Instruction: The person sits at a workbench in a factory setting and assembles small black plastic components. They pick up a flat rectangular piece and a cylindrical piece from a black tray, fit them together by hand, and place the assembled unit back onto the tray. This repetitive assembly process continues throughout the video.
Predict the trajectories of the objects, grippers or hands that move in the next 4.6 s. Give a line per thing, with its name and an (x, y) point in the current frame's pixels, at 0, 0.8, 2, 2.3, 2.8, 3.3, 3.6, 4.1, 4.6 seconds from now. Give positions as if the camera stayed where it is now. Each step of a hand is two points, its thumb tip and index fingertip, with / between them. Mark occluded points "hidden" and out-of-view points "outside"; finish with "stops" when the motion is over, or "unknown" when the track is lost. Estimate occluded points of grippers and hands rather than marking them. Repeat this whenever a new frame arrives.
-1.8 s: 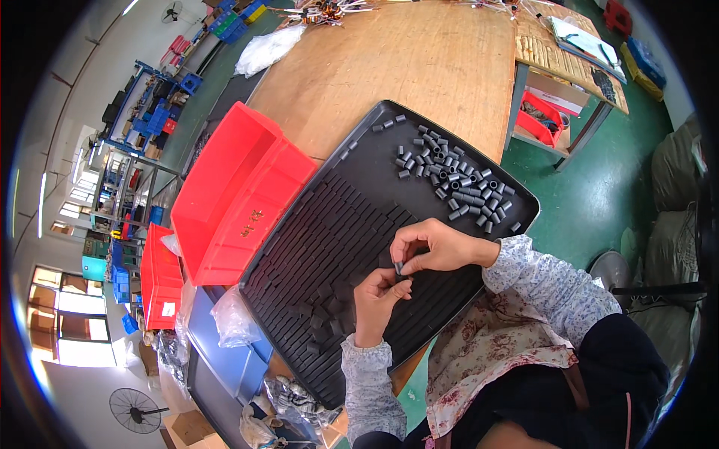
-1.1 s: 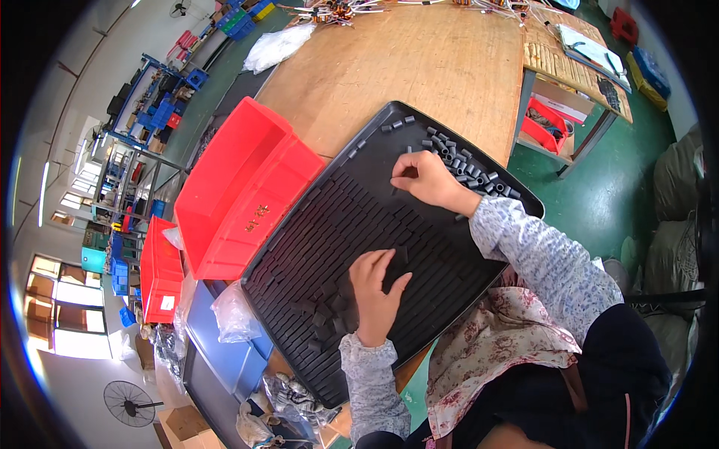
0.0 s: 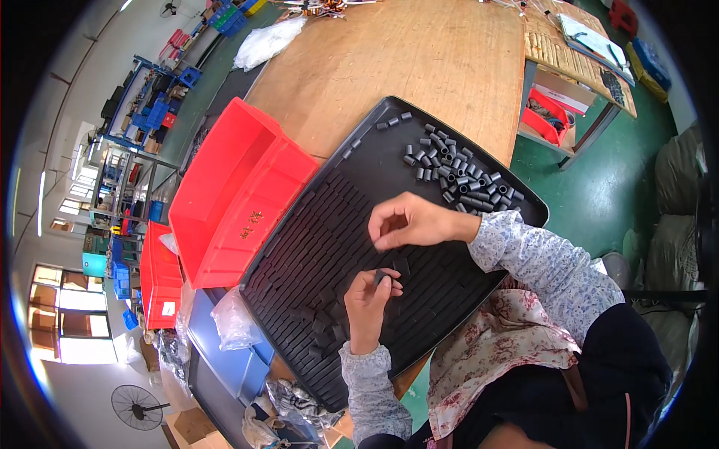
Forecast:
flat black sleeve: hidden hidden (394, 280) (396, 283) (392, 286) (389, 280) (391, 278) (397, 283) (374, 236)
dark grey cylinder: hidden hidden hidden hidden hidden (393, 221) (391, 221) (394, 278) hidden
left hand: (390, 278)/(388, 280) (382, 278)/(384, 268) (405, 278)/(395, 273) (408, 279)/(396, 276) (407, 283)/(397, 281) (395, 280)/(386, 287) (400, 284)/(390, 289) (403, 282)/(398, 273) (384, 276)/(372, 261)
right hand: (381, 245)/(379, 240) (388, 273)/(385, 269) (409, 178)/(400, 168) (418, 184)/(405, 171) (393, 207)/(396, 202) (395, 228)/(395, 221) (391, 228)/(392, 222) (391, 275)/(389, 272) (385, 234)/(384, 229)

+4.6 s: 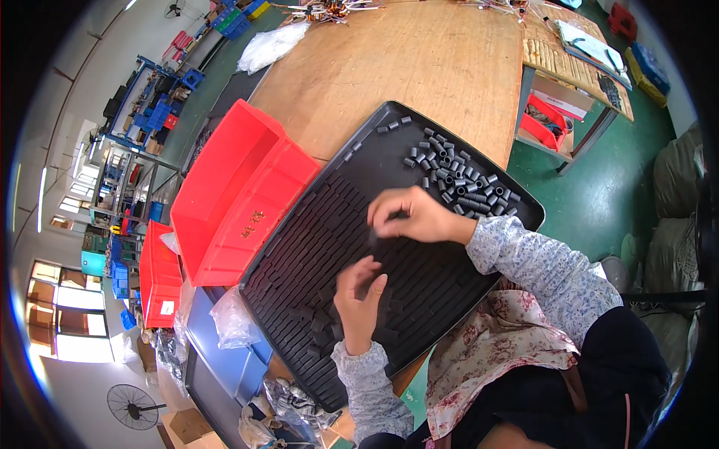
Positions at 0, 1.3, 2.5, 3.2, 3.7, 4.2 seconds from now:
flat black sleeve: hidden (385, 279) (386, 277) (382, 274) (377, 176) hidden
left hand: (383, 275)/(371, 261) (394, 278)/(386, 277) (395, 280)/(390, 273) (384, 275)/(383, 267) (410, 322)/(378, 287) (397, 262)/(391, 238)
right hand: (384, 234)/(383, 229) (412, 181)/(406, 169) (388, 220)/(394, 214) (388, 267)/(385, 261) (377, 181)/(376, 175) (377, 200)/(372, 186)

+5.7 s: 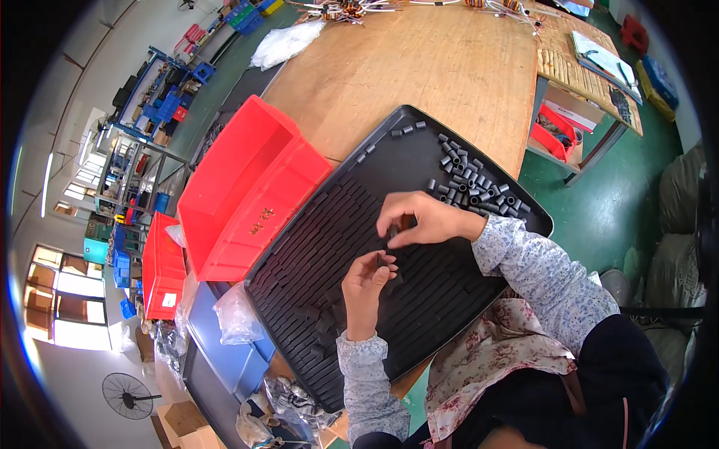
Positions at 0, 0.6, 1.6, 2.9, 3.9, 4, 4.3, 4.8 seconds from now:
flat black sleeve: (383, 263) (387, 268) (376, 244) hidden hidden hidden hidden hidden
dark grey cylinder: (391, 233) (383, 250) hidden hidden hidden hidden hidden hidden
flat black sleeve: hidden hidden hidden hidden (306, 311) (320, 297) (349, 275) (365, 269)
left hand: (387, 265)/(383, 251) (392, 269)/(390, 261) (373, 264)/(375, 253) (344, 277)/(318, 258) (316, 305)/(305, 301) (329, 293)/(320, 290) (354, 272)/(351, 275) (369, 272)/(365, 272)
right hand: (394, 245)/(385, 234) (386, 248)/(382, 244) (384, 237)/(383, 233) (401, 222)/(398, 214) (404, 215)/(403, 210) (403, 214)/(401, 208) (393, 182)/(389, 163) (380, 177)/(373, 164)

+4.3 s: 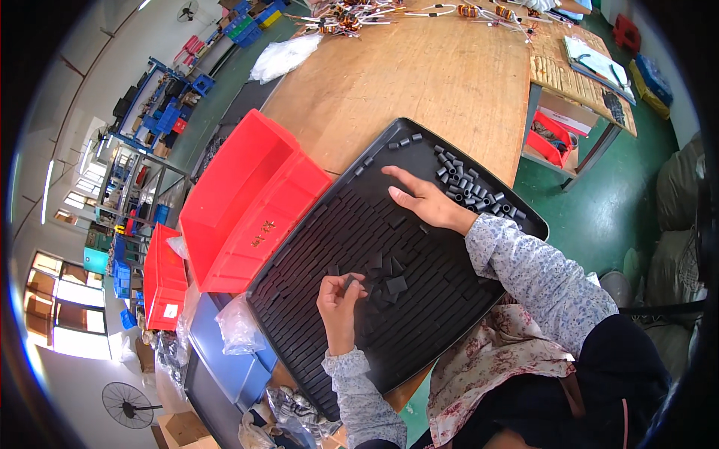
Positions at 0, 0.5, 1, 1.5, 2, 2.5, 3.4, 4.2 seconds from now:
flat black sleeve: (349, 285) (365, 279) (376, 286) (374, 283) (379, 284) (382, 190) hidden hidden
flat black sleeve: hidden hidden hidden hidden hidden hidden (329, 289) (363, 282)
left hand: (355, 282)/(351, 285) (369, 281)/(365, 281) (383, 289)/(377, 282) (382, 285)/(377, 276) (380, 285)/(378, 278) (347, 284)/(334, 272) (336, 287)/(327, 280) (367, 282)/(362, 287)
right hand: (391, 193)/(387, 175) (378, 189)/(371, 176) (397, 179)/(383, 172) (387, 266)/(381, 258) (383, 278)/(381, 274) (382, 186)/(382, 185) (380, 193)/(373, 186) (385, 247)/(388, 238)

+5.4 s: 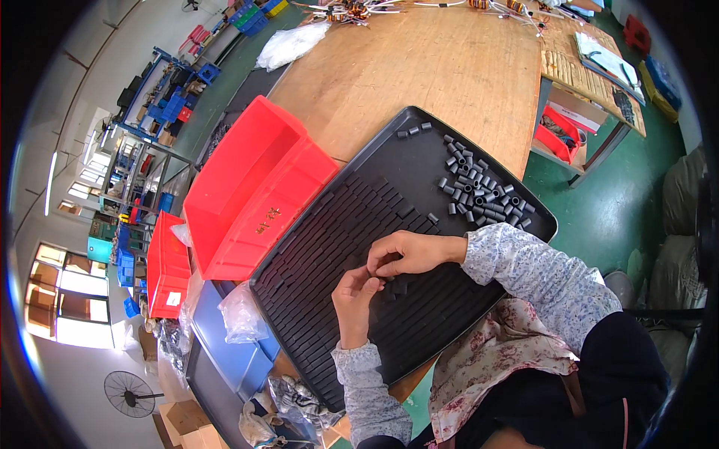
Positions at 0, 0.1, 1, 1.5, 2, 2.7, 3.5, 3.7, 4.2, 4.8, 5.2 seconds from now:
flat black sleeve: (374, 277) (377, 276) (381, 275) (376, 274) (382, 172) hidden hidden hidden hidden hidden hidden
flat black sleeve: hidden hidden hidden hidden hidden (352, 272) (355, 274) (368, 278) (380, 277) (378, 275) (376, 151)
dark grey cylinder: hidden hidden hidden hidden hidden hidden (405, 267) (422, 279) (449, 312) (457, 322) (457, 322)
left hand: (373, 274)/(373, 267) (374, 276)/(374, 269) (382, 276)/(381, 274) (376, 274)/(375, 267) (356, 271)/(349, 258) (360, 270)/(350, 262) (363, 275)/(356, 280) (373, 277)/(365, 287) (386, 277)/(372, 267) (385, 276)/(370, 263) (400, 287)/(387, 276)
right hand: (380, 274)/(378, 275) (381, 273)/(380, 272) (373, 261)/(374, 259) (383, 269)/(379, 264) (380, 171)/(378, 169) (420, 157)/(414, 150) (392, 260)/(388, 250) (392, 250)/(387, 243) (385, 268)/(386, 262) (390, 272)/(384, 265) (374, 157)/(378, 152)

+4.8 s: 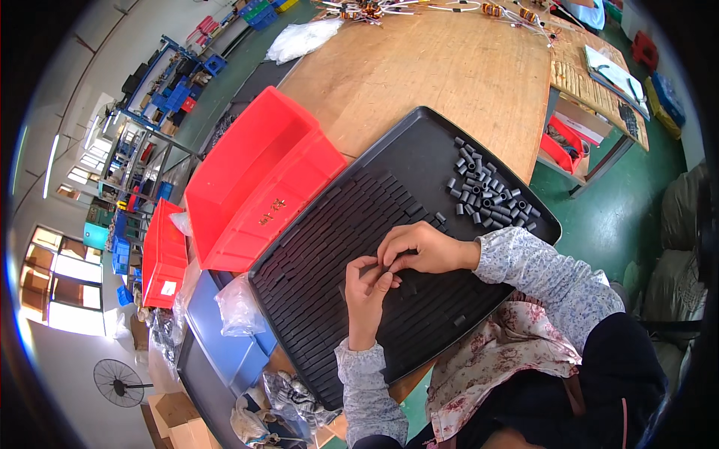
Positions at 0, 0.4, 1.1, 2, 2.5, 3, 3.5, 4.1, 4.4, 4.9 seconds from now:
flat black sleeve: (383, 272) (385, 149) hidden hidden hidden hidden hidden hidden hidden hidden
flat black sleeve: hidden (388, 286) (378, 280) (388, 276) (386, 158) (383, 164) hidden hidden hidden hidden
flat black sleeve: (414, 275) (414, 275) (414, 275) (416, 276) (417, 276) (407, 281) (390, 270) (391, 276) (400, 273) (401, 277)
dark grey cylinder: (440, 218) (440, 218) (440, 218) (440, 218) (442, 217) (443, 217) (444, 217) (409, 228) (398, 260) (401, 272)
left hand: (390, 273)/(375, 259) (403, 285)/(392, 274) (388, 277)/(376, 277) (391, 276)/(390, 268) (422, 286)/(413, 267) (418, 280)/(413, 271) (394, 272)/(387, 274) (398, 277)/(398, 279) (408, 277)/(400, 277) (406, 279)/(402, 276)
right hand: (395, 269)/(390, 262) (383, 154)/(387, 150) (404, 245)/(395, 241) (392, 270)/(390, 266) (383, 157)/(383, 155) (382, 169)/(378, 161) (449, 223)/(441, 212) (412, 233)/(415, 226) (401, 260)/(402, 254) (408, 274)/(405, 268)

